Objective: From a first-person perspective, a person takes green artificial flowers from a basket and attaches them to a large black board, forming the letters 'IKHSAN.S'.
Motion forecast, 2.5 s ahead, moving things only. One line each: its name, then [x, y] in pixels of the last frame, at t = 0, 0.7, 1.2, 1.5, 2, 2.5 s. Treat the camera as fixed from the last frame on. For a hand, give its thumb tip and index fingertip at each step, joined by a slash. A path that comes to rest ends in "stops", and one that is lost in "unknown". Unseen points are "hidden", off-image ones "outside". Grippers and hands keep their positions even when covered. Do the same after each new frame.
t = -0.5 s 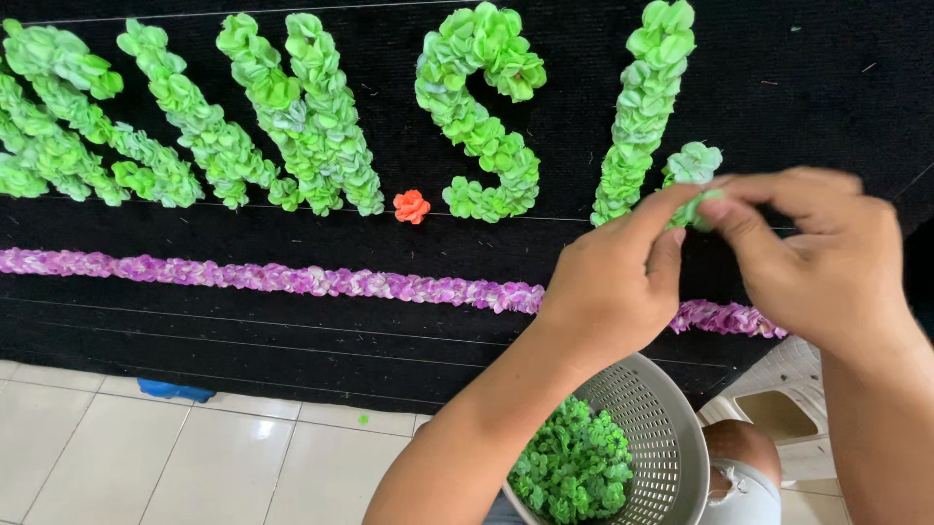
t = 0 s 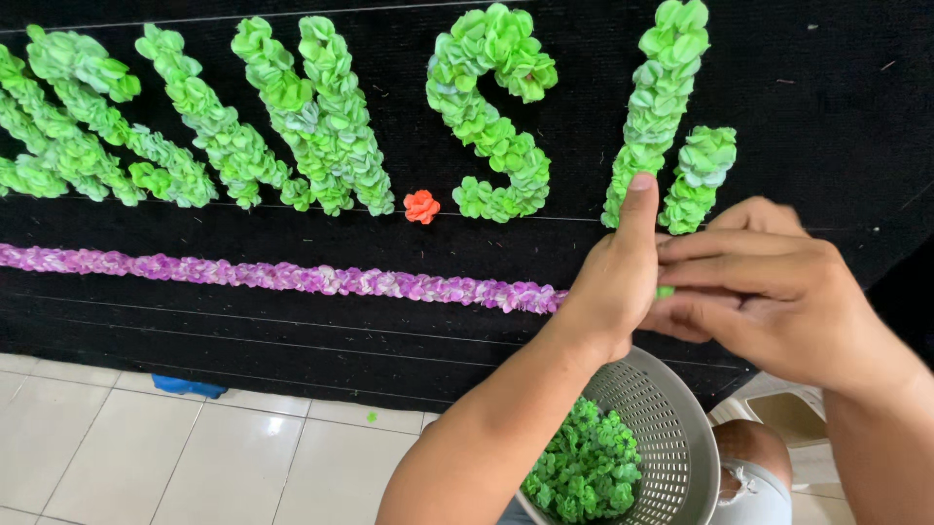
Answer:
bunch of green artificial flowers: hidden hidden hidden [597, 423] [610, 418] [636, 382]
left hand: [638, 186]/[709, 265] [616, 372]/[619, 334] [579, 410]/[577, 393] [610, 427]/[590, 398] [623, 427]/[620, 388] [626, 369]/[637, 359]
right hand: [680, 311]/[672, 276] [656, 296]/[687, 342] [584, 463]/[588, 455] [597, 473]/[581, 442] [626, 458]/[615, 405] [675, 419]/[659, 392]

